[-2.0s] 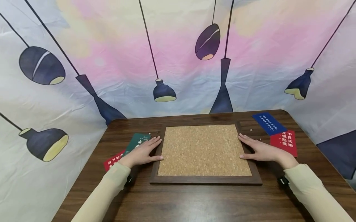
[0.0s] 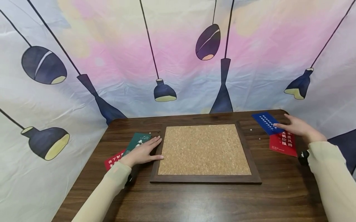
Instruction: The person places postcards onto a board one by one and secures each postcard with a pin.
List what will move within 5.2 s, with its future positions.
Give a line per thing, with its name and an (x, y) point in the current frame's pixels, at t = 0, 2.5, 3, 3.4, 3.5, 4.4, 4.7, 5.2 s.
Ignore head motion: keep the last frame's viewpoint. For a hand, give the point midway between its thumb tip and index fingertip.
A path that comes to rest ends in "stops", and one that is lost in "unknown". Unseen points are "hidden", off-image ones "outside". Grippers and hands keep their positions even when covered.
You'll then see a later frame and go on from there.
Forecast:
blue postcard with white text: (269, 123) hidden hidden (267, 120) (267, 119) (256, 111) (252, 111) (238, 112)

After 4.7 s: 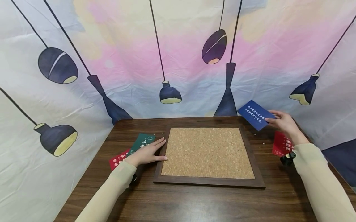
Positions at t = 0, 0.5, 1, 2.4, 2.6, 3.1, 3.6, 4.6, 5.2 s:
blue postcard with white text: (256, 115) (242, 116) (228, 118) (196, 126) (192, 129) (187, 135) (185, 137) stops
right hand: (263, 114) (249, 115) (234, 117) (201, 122) (197, 125) (191, 130) (189, 132) stops

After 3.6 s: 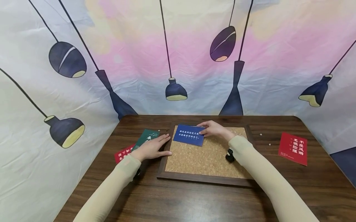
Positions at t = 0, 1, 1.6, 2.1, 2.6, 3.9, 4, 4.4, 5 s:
right hand: (194, 130) (192, 129) (193, 129) (193, 129) (193, 129) (228, 117) (232, 116) (252, 113) (262, 124)

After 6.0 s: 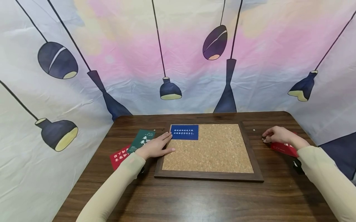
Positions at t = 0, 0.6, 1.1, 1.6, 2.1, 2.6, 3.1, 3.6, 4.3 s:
small push pin: (263, 139) (263, 139) (262, 139) (261, 138) (261, 137) (252, 129) (231, 122) (211, 121) (193, 122)
right hand: (260, 139) (259, 141) (258, 139) (259, 139) (258, 137) (248, 129) (227, 122) (208, 120) (189, 122)

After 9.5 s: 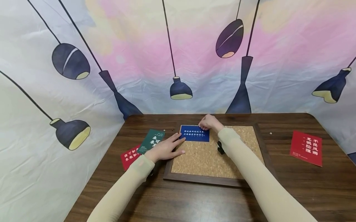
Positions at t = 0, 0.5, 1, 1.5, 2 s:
right hand: (195, 125) (196, 125) (197, 124) (211, 121) (238, 114)

